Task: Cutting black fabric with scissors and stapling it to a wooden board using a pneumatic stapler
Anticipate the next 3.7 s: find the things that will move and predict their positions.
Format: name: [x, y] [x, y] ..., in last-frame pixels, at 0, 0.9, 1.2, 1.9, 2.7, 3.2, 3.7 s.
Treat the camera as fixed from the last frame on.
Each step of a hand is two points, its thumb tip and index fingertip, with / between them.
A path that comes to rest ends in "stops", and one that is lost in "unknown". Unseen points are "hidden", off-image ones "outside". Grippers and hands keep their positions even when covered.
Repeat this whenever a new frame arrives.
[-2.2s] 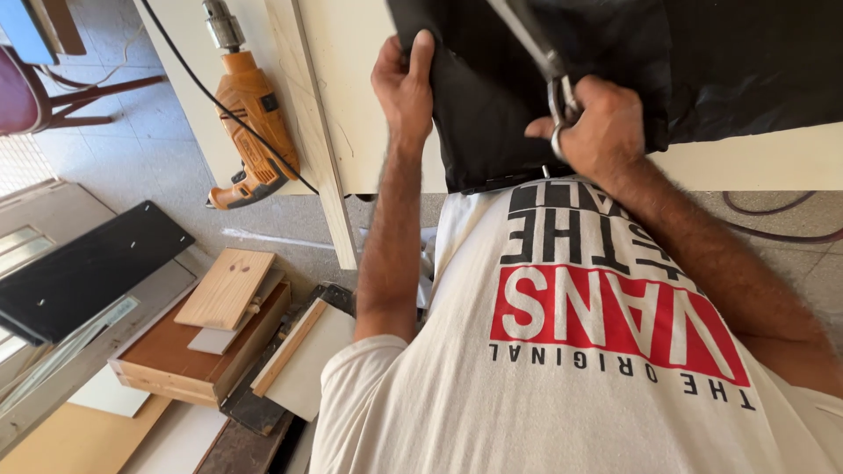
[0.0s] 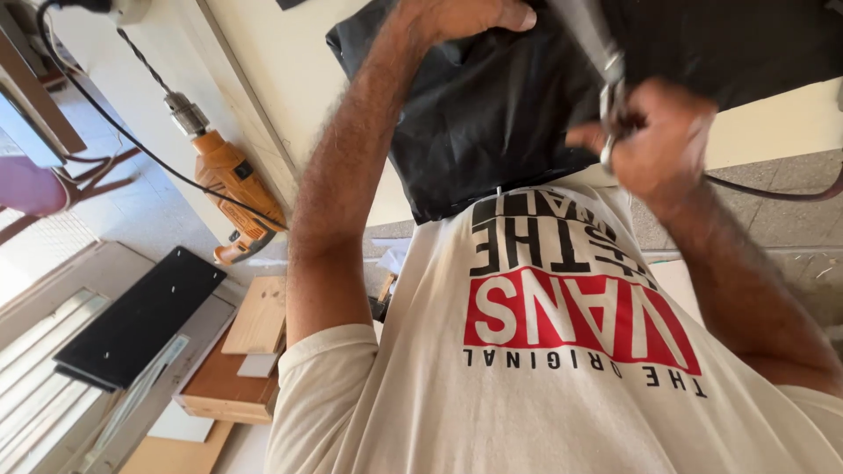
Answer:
large metal scissors: [611, 66] [569, 97] [569, 94] [562, 113] [604, 94] [666, 39] [621, 88]
board covered in black fabric: hidden [475, 115] [484, 113] [485, 114] [493, 108] [479, 98] [466, 88]
right hand: [567, 126]/[621, 119] [544, 178]/[612, 136] [547, 166]/[609, 137] [550, 167]/[601, 154] [567, 152]/[608, 149] [652, 106]/[672, 80] [510, 145]/[497, 101]

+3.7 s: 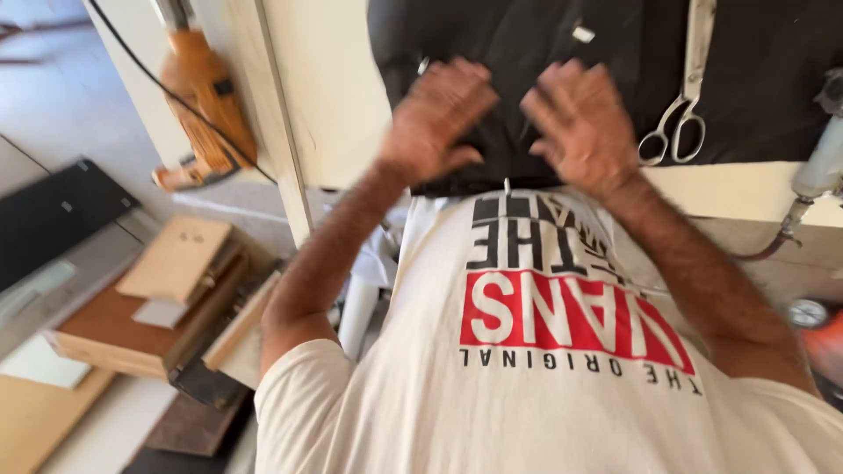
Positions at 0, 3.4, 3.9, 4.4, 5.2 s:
board covered in black fabric: [507, 72] [524, 67] [530, 65] [505, 69] [581, 30]
grey pneumatic stapler: [823, 151] [823, 151] [823, 151] [823, 151] outside
left hand: [483, 162]/[489, 94] [396, 6]/[379, 36] [420, 108]/[419, 3] [384, 138]/outside [435, 69]/outside

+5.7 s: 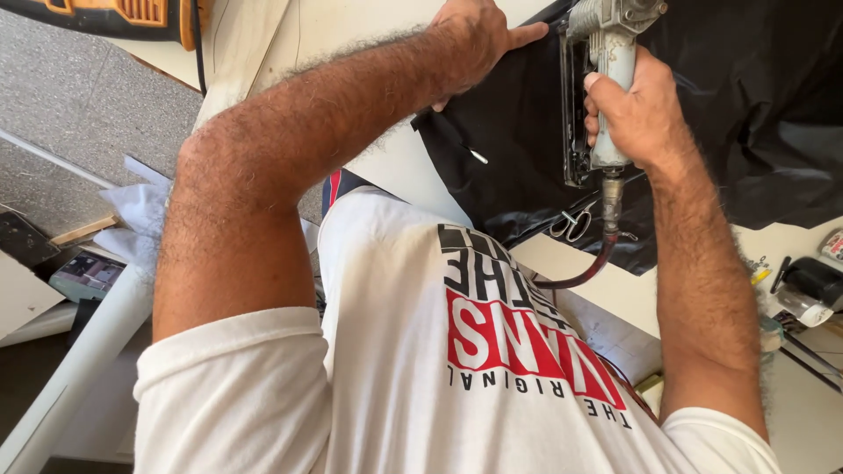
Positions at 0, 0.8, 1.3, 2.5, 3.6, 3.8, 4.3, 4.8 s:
board covered in black fabric: [533, 125] [520, 125] [539, 129] [530, 112] [530, 125] [525, 130] [529, 124] [512, 122]
grey pneumatic stapler: [609, 72] [555, 97] [523, 121] [701, 178] stops
left hand: [429, 107]/[540, 20] [435, 107]/[402, 105] [438, 126]/[426, 136] [428, 55]/[416, 28] [460, 52]/[465, 29] [452, 55]/[454, 48] [469, 31]/[458, 5] [582, 134]/[635, 90]
right hand: [592, 78]/[597, 74] [536, 121]/[547, 121] [517, 150]/[526, 156] [655, 92]/[662, 81] [623, 81]/[633, 67] [618, 92]/[625, 86] [621, 69]/[651, 62] [604, 74]/[631, 75]

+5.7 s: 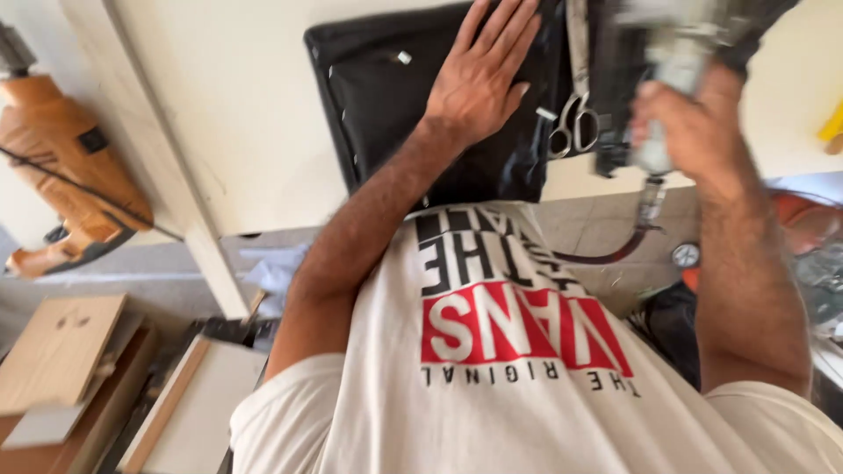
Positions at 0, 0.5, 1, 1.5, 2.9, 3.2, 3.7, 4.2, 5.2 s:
board covered in black fabric: [435, 112] [443, 105] [446, 97] [452, 109] [453, 114] [450, 116] [490, 86] [459, 106] [460, 121]
grey pneumatic stapler: [669, 72] [626, 60] [594, 112] [590, 63] [462, 128] [454, 127] [582, 160] [666, 49] [652, 85]
left hand: [531, 82]/[540, 15] [529, 78]/[542, 11] [342, 44]/[334, 15] [364, 78]/[358, 72] [362, 107]/[372, 108] [340, 127]/[351, 128] [404, 74]/[388, 50] [312, 168]/[324, 181] [346, 83]/[362, 72]
right hand: [642, 86]/[650, 84] [606, 81]/[605, 103] [562, 145]/[569, 133] [562, 83]/[577, 65] [453, 164]/[462, 160] [446, 160]/[454, 161] [560, 197]/[564, 200] [636, 75]/[679, 25] [571, 48]/[559, 35]

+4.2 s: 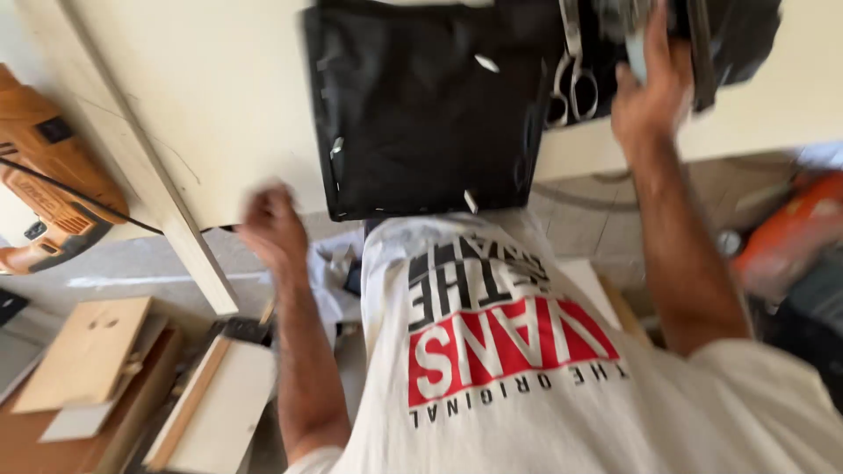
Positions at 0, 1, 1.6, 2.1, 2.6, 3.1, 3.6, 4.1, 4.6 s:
board covered in black fabric: [428, 112] [428, 130] [425, 140] [421, 143] [414, 144] [404, 139] [404, 133] [407, 125] [419, 135]
grey pneumatic stapler: [655, 33] [642, 74] [642, 74] [642, 74] [642, 74] [600, 81] [557, 76] [588, 150] [503, 96]
left hand: [276, 188]/[290, 200] [291, 102]/[305, 89] [313, 98]/[304, 99] [312, 86]/[282, 91] [434, 86]/[471, 40] [437, 89]/[463, 36] [433, 75]/[451, 17] [337, 88]/[322, 65] [380, 95]/[358, 77]
right hand: [625, 64]/[664, 5] [534, 44]/[518, 31] [509, 44]/[517, 41] unknown

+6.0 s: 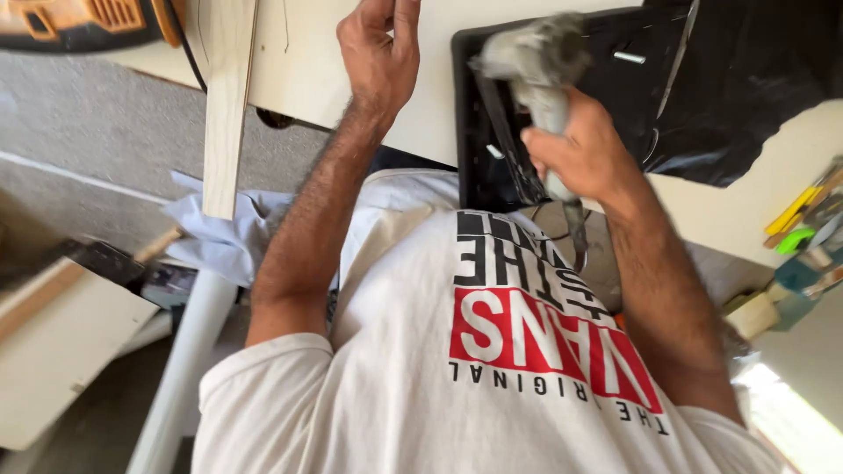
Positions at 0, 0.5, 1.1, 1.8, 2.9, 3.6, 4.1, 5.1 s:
board covered in black fabric: [560, 112] [560, 112] [572, 93] [574, 88] [593, 91] [597, 90] [577, 91] [560, 72]
grey pneumatic stapler: [540, 92] [543, 110] [580, 175] [540, 183] [645, 219] [578, 219] [664, 125] [627, 164]
left hand: outside/[387, 33] [390, 16]/[396, 35] [507, 70]/[480, 13] [511, 96]/[469, 23] [495, 61]/outside [483, 7]/[456, 6] [463, 54]/[437, 21] [468, 3]/[442, 15]
right hand: [530, 132]/[535, 121] [540, 142]/[548, 136] [561, 206]/[562, 213] [524, 217]/[535, 222] [606, 235]/[603, 238] [566, 244]/[577, 214] [634, 157]/[643, 150] [622, 200]/[628, 190]

